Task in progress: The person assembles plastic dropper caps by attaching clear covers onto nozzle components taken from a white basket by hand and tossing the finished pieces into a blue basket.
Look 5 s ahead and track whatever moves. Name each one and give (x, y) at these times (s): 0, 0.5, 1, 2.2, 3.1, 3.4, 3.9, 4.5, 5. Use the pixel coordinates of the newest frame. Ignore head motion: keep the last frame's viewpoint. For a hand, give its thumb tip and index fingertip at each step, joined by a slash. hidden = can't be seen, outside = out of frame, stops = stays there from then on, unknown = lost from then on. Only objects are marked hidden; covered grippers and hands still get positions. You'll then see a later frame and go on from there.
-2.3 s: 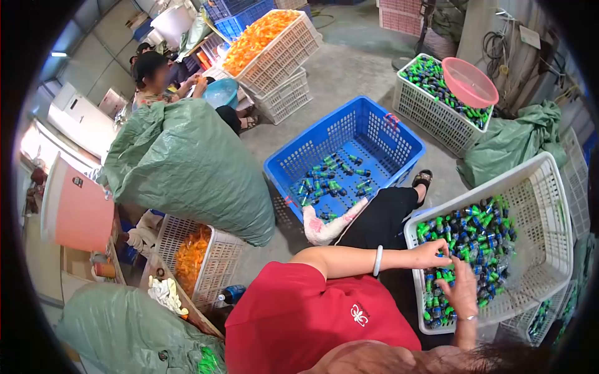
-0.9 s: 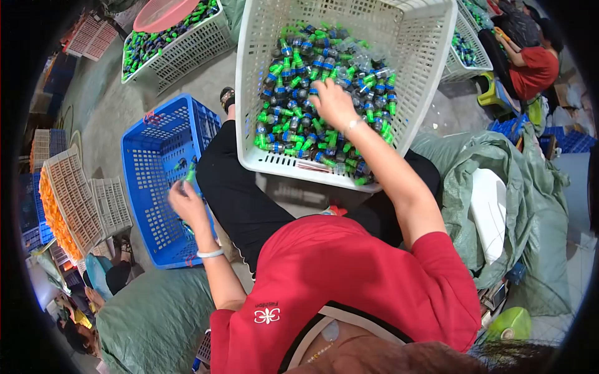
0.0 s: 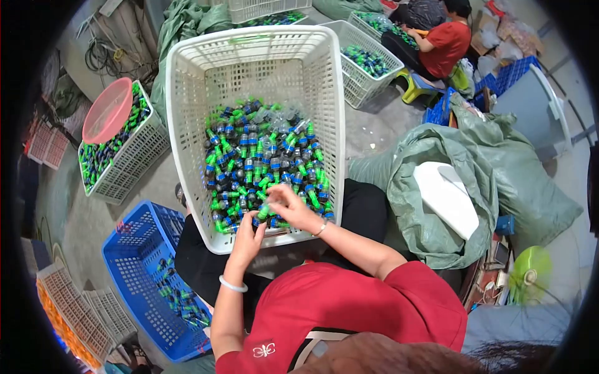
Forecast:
green and blue nozzle: (261, 216) (257, 230) (250, 234) hidden hidden hidden hidden hidden hidden
clear plastic cover: (270, 205) (263, 225) (258, 229) hidden hidden hidden hidden hidden hidden
green and blue nozzle: hidden hidden hidden hidden (251, 204) (258, 214) (257, 223) (254, 236) (173, 276)
clear plastic cover: hidden hidden hidden hidden (270, 181) (264, 204) (262, 217) (260, 232) hidden
left hand: (261, 225)/(254, 214) (264, 234)/(254, 221) (252, 241)/(244, 228) (224, 240)/(219, 231) (249, 209)/(249, 198) (257, 217)/(253, 205) (259, 223)/(251, 215) (257, 241)/(246, 228) (179, 278)/(170, 273)
right hand: (272, 204)/(273, 195) (259, 214)/(264, 213) (258, 237)/(255, 224) (260, 170)/(256, 166) (273, 178)/(274, 174) (262, 203)/(264, 195) (252, 210)/(256, 206) (253, 229)/(260, 233) (279, 144)/(276, 135)

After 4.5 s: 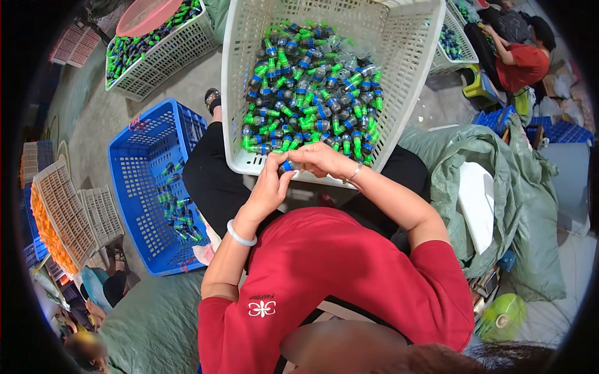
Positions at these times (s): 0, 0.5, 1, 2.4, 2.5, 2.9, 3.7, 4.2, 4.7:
green and blue nozzle: (288, 165) (180, 188) hidden hidden hidden hidden hidden hidden hidden
green and blue nozzle: hidden hidden (250, 119) (281, 164) (285, 164) (286, 168) (181, 182) hidden hidden
clear plastic cover: hidden hidden (336, 112) (290, 162) (295, 162) hidden hidden hidden hidden
left hand: (290, 173)/(284, 155) (186, 191)/(177, 183) (252, 134)/(252, 118) (270, 147)/(274, 142) (272, 148)/(277, 142) (275, 154)/(276, 142) (177, 182)/(170, 178) (271, 129)/(274, 120) (281, 115)/(282, 106)
right hand: (291, 158)/(294, 164) (341, 79)/(341, 69) (343, 111)/(336, 103) (292, 168)/(289, 156) (290, 171)/(289, 156) (286, 170)/(290, 157) (322, 88)/(329, 74) (326, 85)/(328, 78) (325, 107)/(325, 99)

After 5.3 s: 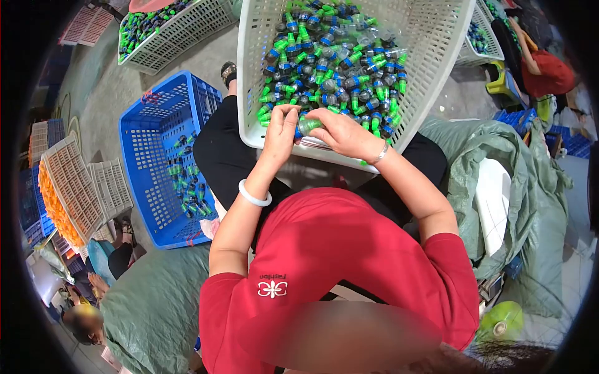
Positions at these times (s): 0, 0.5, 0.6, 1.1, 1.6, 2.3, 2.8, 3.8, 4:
green and blue nozzle: (301, 129) (296, 139) (297, 147) (263, 141) hidden hidden hidden hidden hidden
clear plastic cover: (312, 124) (303, 137) (304, 144) (272, 140) hidden hidden hidden hidden hidden
green and blue nozzle: hidden hidden hidden hidden hidden (305, 102) (302, 123) (296, 147) (298, 152)
clear plastic cover: hidden hidden hidden hidden hidden (334, 103) (308, 128) (305, 146) (307, 151)
left hand: (294, 112)/(298, 108) (291, 123)/(292, 117) (291, 122)/(296, 119) (252, 138)/(248, 128) (253, 130)/(251, 121) (303, 107)/(304, 97) (300, 117)/(299, 109) (289, 131)/(296, 127) (293, 131)/(301, 127)
right hand: (312, 133)/(310, 119) (304, 149)/(307, 130) (303, 156)/(305, 136) (298, 123)/(300, 108) (338, 63)/(337, 46) (336, 105)/(342, 92) (303, 133)/(308, 124) (298, 160)/(304, 140) (298, 169)/(302, 144)

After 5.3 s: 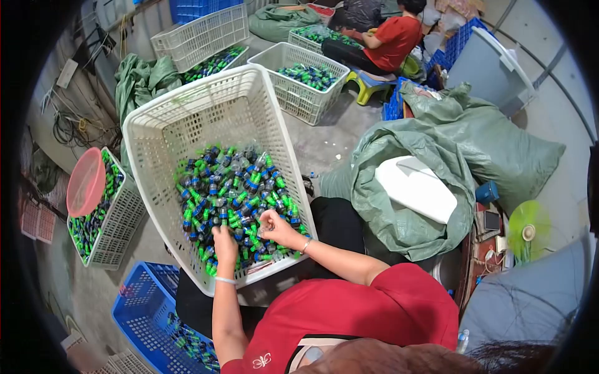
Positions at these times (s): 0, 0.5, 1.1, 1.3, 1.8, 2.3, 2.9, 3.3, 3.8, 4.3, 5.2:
green and blue nozzle: (224, 221) (246, 251) (243, 270) (242, 274) (185, 319) hidden hidden hidden hidden hidden hidden
clear plastic cover: (265, 223) (253, 245) (250, 264) (248, 268) (184, 309) hidden hidden hidden hidden hidden hidden
left hand: (228, 237)/(227, 229) (244, 259)/(241, 252) (244, 271)/(238, 264) (245, 278)/(244, 271) (193, 318)/(181, 314) (199, 224)/(192, 218) (199, 172)/(196, 171) (206, 197)/(202, 196) (212, 235)/(207, 229) (231, 234)/(213, 229) (233, 238)/(225, 235)
right hand: (262, 233)/(256, 219) (250, 256)/(248, 245) (250, 272)/(245, 258) (249, 281)/(245, 268) (223, 225)/(219, 210) (205, 161)/(207, 146) (201, 172)/(201, 160) (211, 198)/(209, 184) (226, 223)/(218, 210) (236, 229)/(227, 219) (249, 211)/(250, 201)

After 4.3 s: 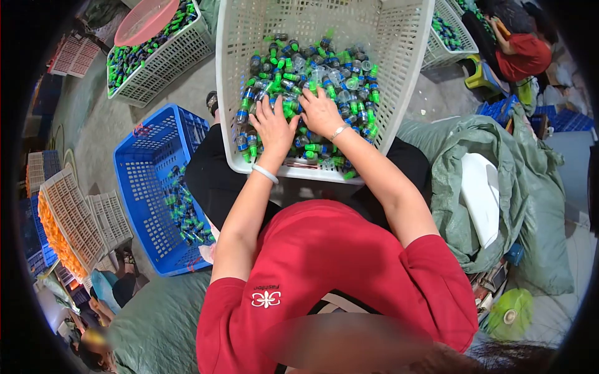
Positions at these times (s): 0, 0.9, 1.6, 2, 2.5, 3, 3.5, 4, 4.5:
green and blue nozzle: hidden (289, 119) (287, 142) (285, 167) (203, 176) hidden hidden hidden hidden
clear plastic cover: hidden (336, 104) (293, 144) (293, 164) (209, 172) hidden hidden hidden hidden
green and blue nozzle: hidden hidden hidden hidden hidden hidden (266, 132) (286, 151) (282, 153)
clear plastic cover: hidden hidden hidden hidden hidden (321, 109) (487, 25) hidden hidden
left hand: (297, 117)/(281, 101) (297, 122)/(290, 114) (284, 137)/(280, 131) (278, 148)/(283, 142) (197, 175)/(192, 168) (274, 125)/(276, 110) (266, 134)/(263, 119) (279, 149)/(282, 146) (271, 153)/(278, 148)
right hand: (304, 114)/(301, 100) (336, 105)/(343, 95) (289, 136)/(293, 137) (291, 174)/(294, 158) (299, 135)/(301, 117) (321, 116)/(322, 108) (493, 29)/(482, 26) (472, 24)/(462, 25) (291, 146)/(289, 135)

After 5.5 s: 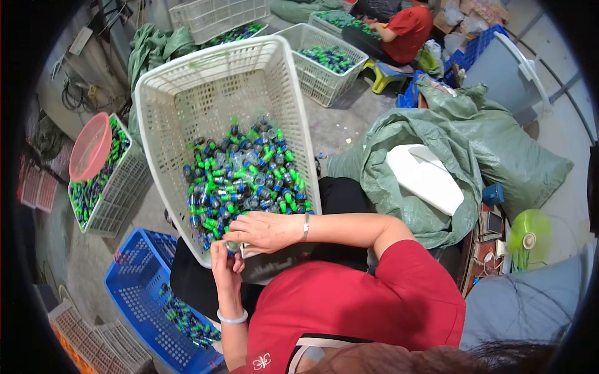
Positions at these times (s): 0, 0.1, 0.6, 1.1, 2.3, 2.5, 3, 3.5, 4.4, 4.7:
green and blue nozzle: (231, 249) (235, 251) (205, 266) hidden hidden hidden hidden hidden hidden hidden
clear plastic cover: (235, 245) (238, 248) (209, 258) hidden hidden hidden hidden hidden hidden hidden
green and blue nozzle: hidden hidden hidden (268, 229) (268, 229) (267, 233) (268, 230) (239, 227) (235, 242) (221, 245)
clear plastic cover: hidden hidden hidden hidden (263, 189) (273, 196) (311, 92) (251, 217) (251, 243) (241, 243)
left hand: (222, 245)/(227, 243) (224, 247)/(230, 245) (206, 273)/(198, 269) (217, 241)/(212, 240) (240, 240)/(237, 236) (273, 237)/(268, 232) (275, 236)/(268, 227) (239, 234)/(235, 228) (243, 249)/(243, 246) (236, 253)/(233, 248)
right hand: (242, 253)/(236, 234) (245, 259)/(238, 243) (240, 239)/(235, 224) (252, 181)/(258, 172) (259, 190)/(260, 180) (269, 197)/(269, 189) (307, 102)/(310, 89) (248, 221)/(247, 213) (252, 254)/(243, 240) (240, 253)/(234, 240)

